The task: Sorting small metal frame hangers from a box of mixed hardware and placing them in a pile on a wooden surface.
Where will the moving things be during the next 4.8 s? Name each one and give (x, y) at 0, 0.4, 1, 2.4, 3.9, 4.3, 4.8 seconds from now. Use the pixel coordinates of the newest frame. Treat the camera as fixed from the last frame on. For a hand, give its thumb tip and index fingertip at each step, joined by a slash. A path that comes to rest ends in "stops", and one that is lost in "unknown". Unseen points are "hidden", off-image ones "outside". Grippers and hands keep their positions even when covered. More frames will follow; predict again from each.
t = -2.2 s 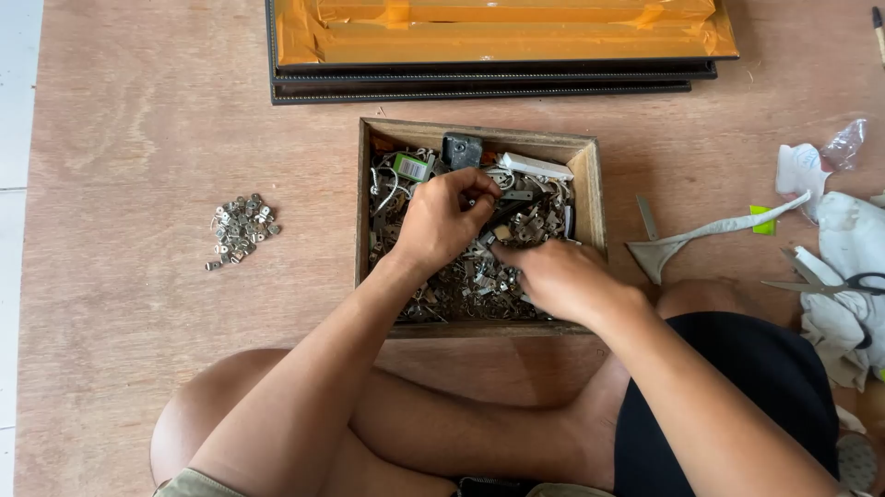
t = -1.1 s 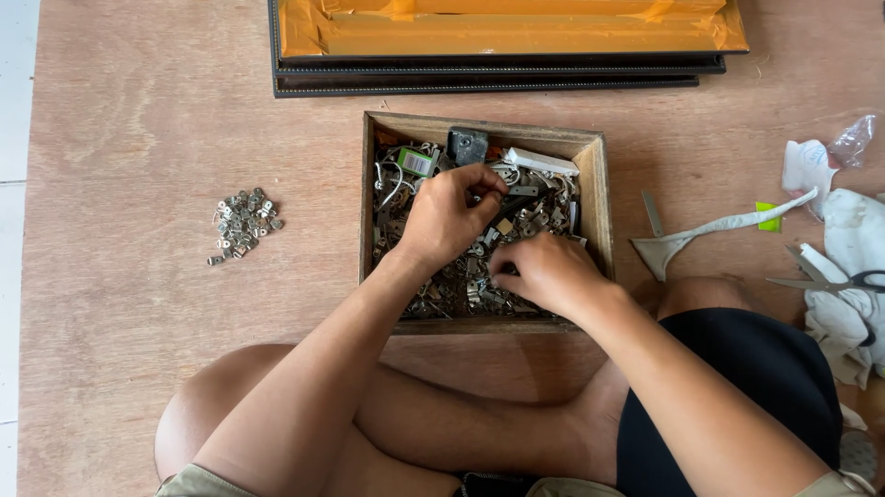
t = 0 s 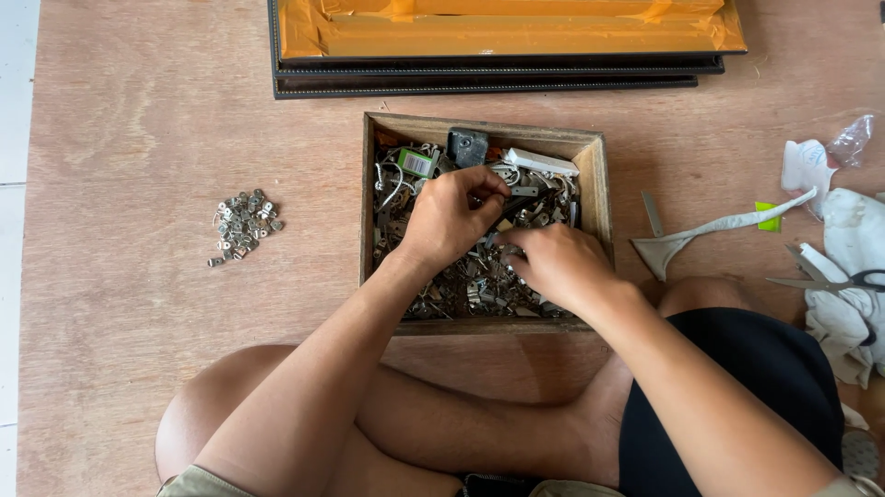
handful of small metal frame hangers: (481, 197) (479, 196) (482, 196) (461, 179) (358, 264) (370, 145) (326, 106)
tangle of white cord: (391, 184) (391, 184) (391, 184) hidden (530, 235) (501, 249) (463, 249)
left hand: (498, 205)/(507, 197) (497, 204)/(505, 196) (497, 203)/(507, 196) (463, 182)/(477, 175) (364, 269)/(369, 262) (372, 151)/(380, 151) (335, 109)/(338, 116)
right hand: (514, 255)/(508, 241) (517, 270)/(514, 263) (526, 302)/(503, 286) (461, 272)/(446, 263) (633, 251)/(592, 260) (439, 170)/(429, 172) (524, 261)/(513, 271)

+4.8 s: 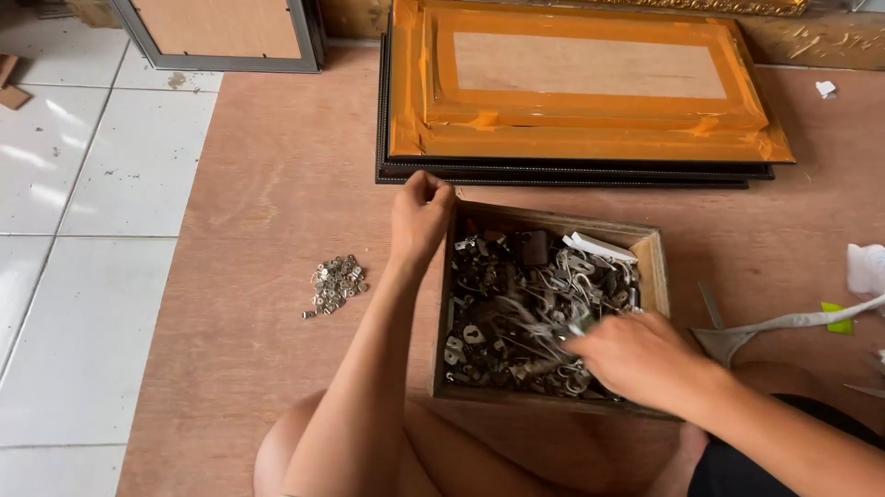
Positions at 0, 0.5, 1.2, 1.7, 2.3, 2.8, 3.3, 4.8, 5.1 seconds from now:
handful of small metal frame hangers: (438, 191) (443, 190) (448, 194) (455, 197) (459, 196) (488, 206) hidden (468, 202) (496, 204)
tangle of white cord: (542, 329) (579, 358) stops
left hand: (445, 193)/(446, 199) (447, 193)/(455, 198) (457, 192)/(462, 194) (464, 194)/(470, 193) (469, 197)/(474, 193) (500, 208)/(504, 199) (491, 349)/(486, 360) (486, 201)/(492, 196) (505, 204)/(511, 196)
right hand: (598, 347)/(585, 355) (488, 285)/(484, 262) (530, 283)/(533, 291) (545, 262)/(532, 241) (574, 265)/(577, 267) (509, 312)/(506, 320) (619, 317)/(579, 312) (556, 287)/(548, 290) (529, 276)/(527, 268)

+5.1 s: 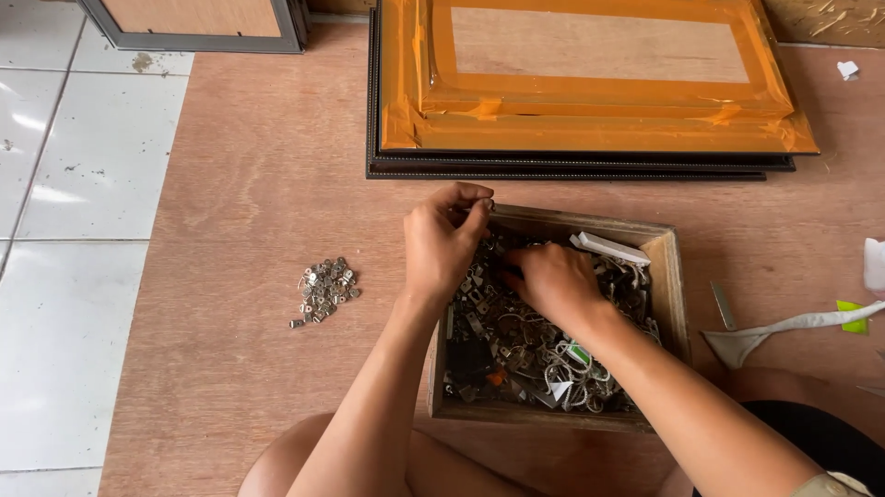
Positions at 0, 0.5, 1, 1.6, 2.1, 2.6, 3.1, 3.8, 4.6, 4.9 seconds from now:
handful of small metal frame hangers: (473, 207) (471, 230) (529, 358) (542, 316) (520, 299) (506, 297) (493, 295) (483, 277) (486, 272) (491, 274)
small metal frame hanger: hidden hidden (582, 278) (584, 294) (531, 281) (524, 290) (508, 282) (505, 270) (509, 269) (515, 266)
left hand: (482, 206)/(488, 198) (490, 225)/(494, 216) (543, 353)/(545, 342) (555, 317)/(551, 307) (535, 303)/(526, 299) (520, 298)/(506, 303) (511, 289)/(493, 296) (489, 271)/(484, 276) (494, 261)/(490, 263) (499, 256)/(491, 263)
right hand: (513, 278)/(511, 269) (532, 288)/(526, 287) (581, 287)/(582, 294) (591, 298)/(584, 305) (540, 284)/(540, 291) (530, 293)/(524, 298) (513, 281)/(510, 283) (528, 271)/(520, 283) (537, 285)/(531, 274) (543, 288)/(535, 273)

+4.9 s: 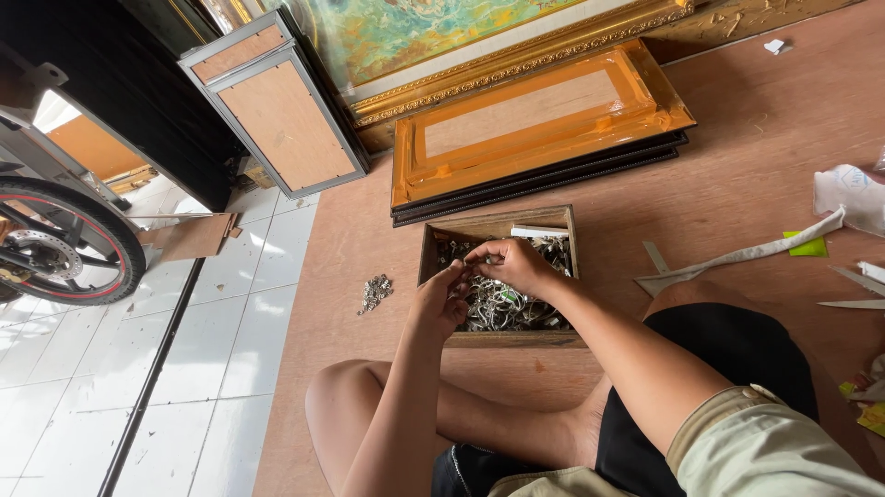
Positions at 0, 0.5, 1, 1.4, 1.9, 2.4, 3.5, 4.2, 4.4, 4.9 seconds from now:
handful of small metal frame hangers: (459, 276) (452, 293) (451, 306) (410, 285) (418, 270) (411, 272) (423, 265) (448, 251) (441, 248) (439, 248)
small metal frame hanger: hidden hidden hidden hidden hidden hidden (482, 252) (453, 245) stops
left hand: (457, 262)/(461, 270) (446, 282)/(450, 288) (442, 296)/(447, 298) (412, 281)/(411, 282) (413, 265)/(419, 270) (405, 266)/(404, 272) (414, 250)/(420, 251) (442, 243)/(452, 244) (449, 249)/(449, 244) (446, 246)/(445, 242)
right hand: (471, 269)/(467, 262) (500, 254)/(500, 253) (501, 288)/(506, 300) (501, 271)/(494, 277) (492, 293)/(488, 296) (480, 287)/(478, 283) (486, 251)/(483, 246) (457, 247)/(460, 246) (450, 239)/(456, 244) (451, 240)/(456, 249)

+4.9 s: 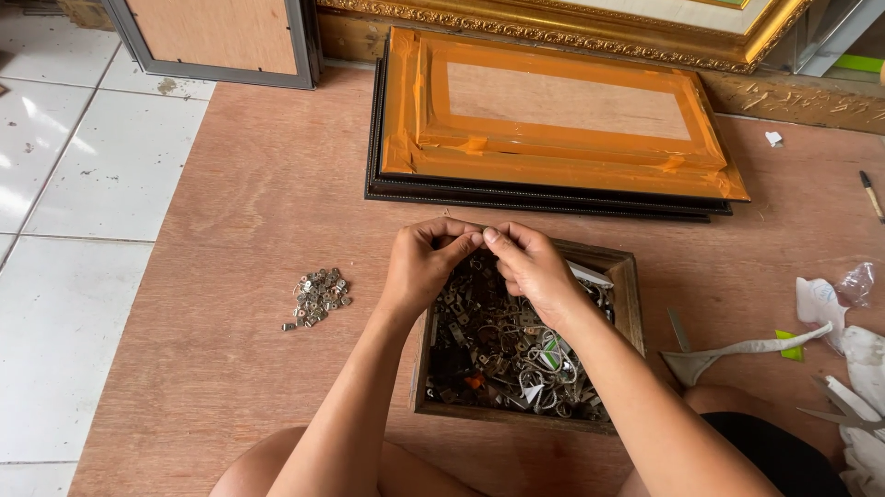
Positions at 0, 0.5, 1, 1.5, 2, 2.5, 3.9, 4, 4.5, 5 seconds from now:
handful of small metal frame hangers: (470, 239) (472, 239) (453, 246) (454, 249) (463, 253) (473, 251) (447, 251) (451, 249) stops
left hand: (485, 242)/(482, 234) (477, 241)/(481, 243) (451, 232)/(452, 248) (457, 248)/(460, 242) (465, 249)/(473, 243) (480, 252)/(483, 256) (448, 228)/(461, 237) (451, 227)/(464, 237) stops
right hand: (485, 232)/(484, 246) (485, 250)/(478, 252) (477, 268)/(479, 266) (480, 281)/(475, 273) (516, 290)/(514, 283) (534, 289)/(529, 283) (518, 289)/(513, 285) (504, 304)/(498, 295) (529, 344)/(522, 343) (491, 305)/(487, 301)

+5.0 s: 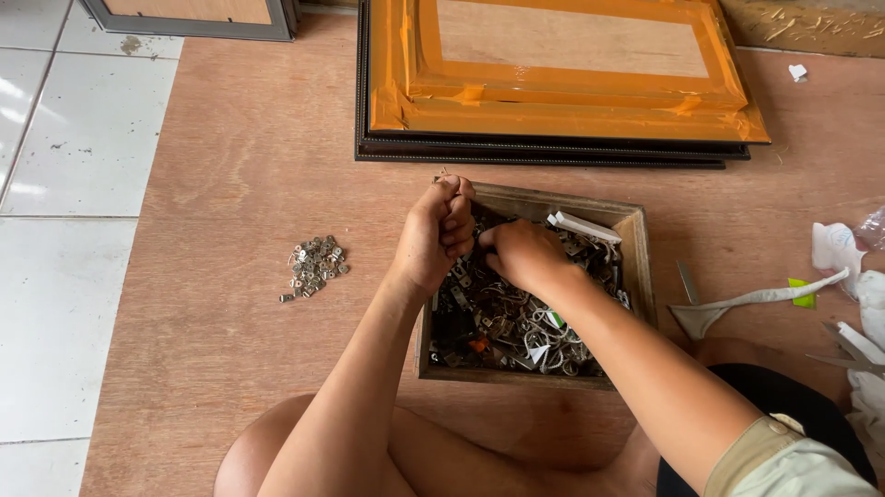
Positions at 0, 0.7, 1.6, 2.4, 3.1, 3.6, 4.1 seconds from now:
handful of small metal frame hangers: (451, 199) (449, 193) (513, 236) (513, 237) (509, 233) (490, 213) (485, 211)
small metal frame hanger: hidden (498, 257) (523, 238) (522, 239) (522, 239) (535, 225) (510, 233)
left hand: (451, 181)/(467, 190) (449, 175)/(462, 184) (519, 247)/(524, 247) (513, 247)/(518, 247) (510, 241)/(512, 243) (496, 212)/(503, 222) (493, 208)/(500, 220)
right hand: (492, 261)/(487, 256) (503, 257)/(506, 259) (536, 234)/(522, 237) (530, 238)/(520, 241) (534, 239)/(523, 237) (540, 237)/(538, 235) (520, 237)/(515, 230)

